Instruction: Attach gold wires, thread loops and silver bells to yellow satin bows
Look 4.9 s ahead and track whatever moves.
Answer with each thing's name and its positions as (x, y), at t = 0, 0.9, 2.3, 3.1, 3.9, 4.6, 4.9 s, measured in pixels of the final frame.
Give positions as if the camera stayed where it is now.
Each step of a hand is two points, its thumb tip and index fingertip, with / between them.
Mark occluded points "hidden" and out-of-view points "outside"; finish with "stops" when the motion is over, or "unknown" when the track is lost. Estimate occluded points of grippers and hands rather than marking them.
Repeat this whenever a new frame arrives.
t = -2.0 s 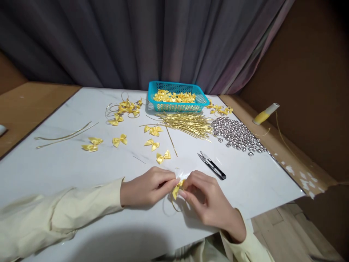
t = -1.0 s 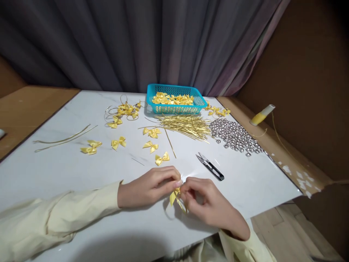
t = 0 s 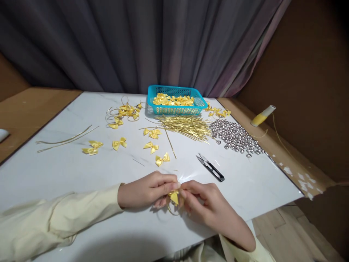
yellow satin bow: (174, 196) (174, 193) (176, 184) (181, 179) (179, 175) (179, 178) (182, 179)
gold thread loop: (173, 208) (176, 204) (182, 196) hidden (185, 175) stops
left hand: (181, 186)/(171, 200) (178, 174)/(167, 191) (173, 161)/(175, 186) (181, 176)/(183, 171) (182, 181)/(176, 185) (183, 183)/(175, 190) (183, 182)/(181, 190)
right hand: (185, 194)/(178, 198) (183, 199)/(182, 209) (190, 191)/(178, 189) (185, 188)/(185, 187) (190, 183)/(183, 182) (194, 180)/(191, 174) (211, 168)/(208, 161)

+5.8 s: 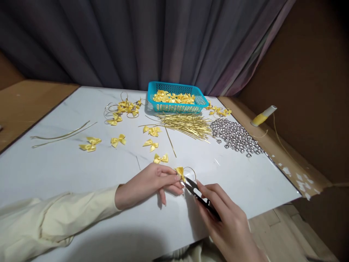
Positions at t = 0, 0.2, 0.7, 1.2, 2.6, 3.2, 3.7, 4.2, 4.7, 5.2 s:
black thread snips: (201, 196) (197, 192) (193, 188) (191, 185) (187, 183) (185, 183) (184, 181) (199, 182) (204, 161) (205, 164)
small silver bell: hidden hidden hidden hidden hidden hidden hidden (170, 202) (165, 165) (165, 165)
gold thread loop: (189, 174) (185, 169) (184, 168) (182, 167) hidden (189, 175) (190, 175) (186, 183) (186, 178) hidden
left hand: (184, 176)/(183, 187) (183, 176)/(183, 188) (183, 176)/(183, 186) (182, 173)/(181, 186) (180, 168)/(175, 186) (181, 170)/(175, 187) (180, 170)/(173, 188) (179, 169)/(173, 186) (181, 169)/(174, 183) (179, 171)/(178, 179)
right hand: (202, 201)/(194, 184) (200, 198)/(192, 179) (199, 197)/(193, 177) (197, 200)/(192, 179) (196, 198)/(190, 178) (196, 197)/(188, 179) (195, 198)/(188, 178) (200, 187)/(199, 170) (205, 171)/(203, 156) (190, 181)/(183, 177)

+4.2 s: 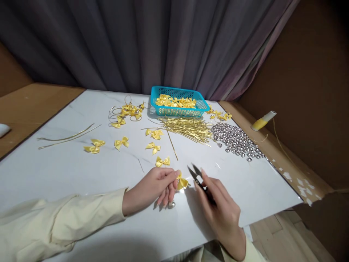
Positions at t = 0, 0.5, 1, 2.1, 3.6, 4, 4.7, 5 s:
yellow satin bow: (182, 182) (182, 179) (184, 177) (181, 183) (184, 195) (183, 194) (184, 199) (185, 198)
black thread snips: (202, 184) (206, 164) (207, 168) stops
small silver bell: (172, 205) (168, 168) stops
gold thread loop: (189, 186) (189, 181) hidden (192, 175) hidden hidden hidden hidden
left hand: (181, 171)/(176, 189) (183, 171)/(176, 185) (182, 174)/(181, 181) (184, 173)/(177, 201) (187, 186)/(177, 207) (185, 182)/(178, 204) (186, 188)/(171, 207) (186, 191)/(170, 208)
right hand: (202, 190)/(202, 172) (207, 174)/(205, 159) (192, 184)/(186, 179) (191, 197)/(183, 195) (194, 195)/(184, 197) (194, 188)/(188, 190) (196, 191)/(192, 200) (200, 191)/(196, 200)

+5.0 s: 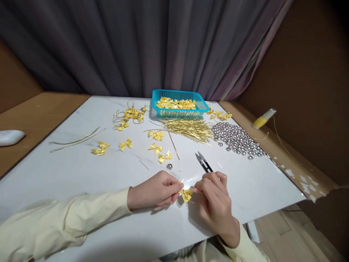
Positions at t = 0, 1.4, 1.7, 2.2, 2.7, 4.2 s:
yellow satin bow: (186, 194) (187, 187) (186, 186) (187, 186) (182, 181) (182, 182)
black thread snips: (206, 165) (206, 165) (206, 166) (205, 161) (216, 167) (205, 188)
gold thread loop: hidden hidden (194, 190) (197, 186) (194, 182) (188, 197)
left hand: (187, 188)/(172, 203) (187, 179)/(182, 194) (186, 178)/(180, 194) (187, 178)/(182, 193) (183, 174)/(182, 182) (186, 185)/(184, 181)
right hand: (200, 188)/(196, 196) (197, 180)/(192, 178) (205, 171)/(203, 164) (211, 168)/(204, 158) (216, 174)/(214, 166) (204, 197)/(198, 183)

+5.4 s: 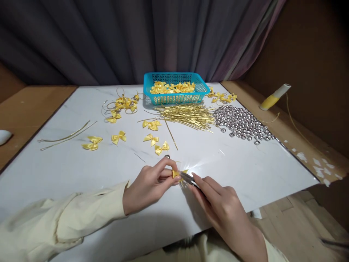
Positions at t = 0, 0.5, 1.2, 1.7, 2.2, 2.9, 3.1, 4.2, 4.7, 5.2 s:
yellow satin bow: (179, 174) (178, 173) (177, 172) (176, 167) (177, 168) (176, 168) (175, 169) (177, 175) (176, 170) (176, 172)
black thread snips: (193, 183) (191, 180) (188, 178) (191, 181) (192, 181) (188, 177) (187, 176) (183, 176) (220, 162) (215, 159)
left hand: (179, 177)/(176, 175) (177, 176)/(173, 175) (175, 174)/(172, 174) (176, 172)/(172, 168) (174, 175)/(173, 173) (171, 176)/(173, 174) (170, 176)/(172, 174) (172, 180)/(176, 180) (175, 175)/(178, 170) (177, 168)/(181, 171)
right hand: (194, 191)/(190, 175) (191, 189)/(189, 172) (190, 189)/(188, 171) (188, 188)/(188, 172) (189, 188)/(191, 171) (188, 185)/(189, 168) (191, 185)/(187, 169) (189, 186)/(185, 169) (214, 163)/(220, 147) (210, 161)/(216, 152)

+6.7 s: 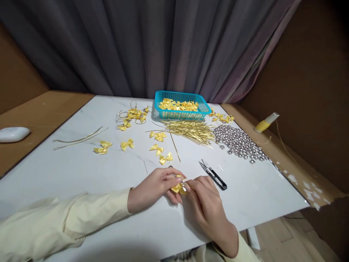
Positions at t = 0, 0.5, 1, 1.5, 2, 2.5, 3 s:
yellow satin bow: (178, 186) (175, 180) (177, 189) (177, 193) (177, 188) stops
left hand: (186, 178)/(186, 182) (182, 173)/(185, 175) (184, 178)/(188, 178) (184, 180)/(188, 174) (182, 175)/(187, 169) (180, 178)/(189, 171) (179, 178)/(188, 172)
right hand: (192, 190)/(183, 190) (208, 182)/(203, 189) (199, 185)/(189, 175) (183, 192)/(182, 198) (190, 191)/(188, 201) (187, 193)/(184, 201) (189, 194)/(186, 202)

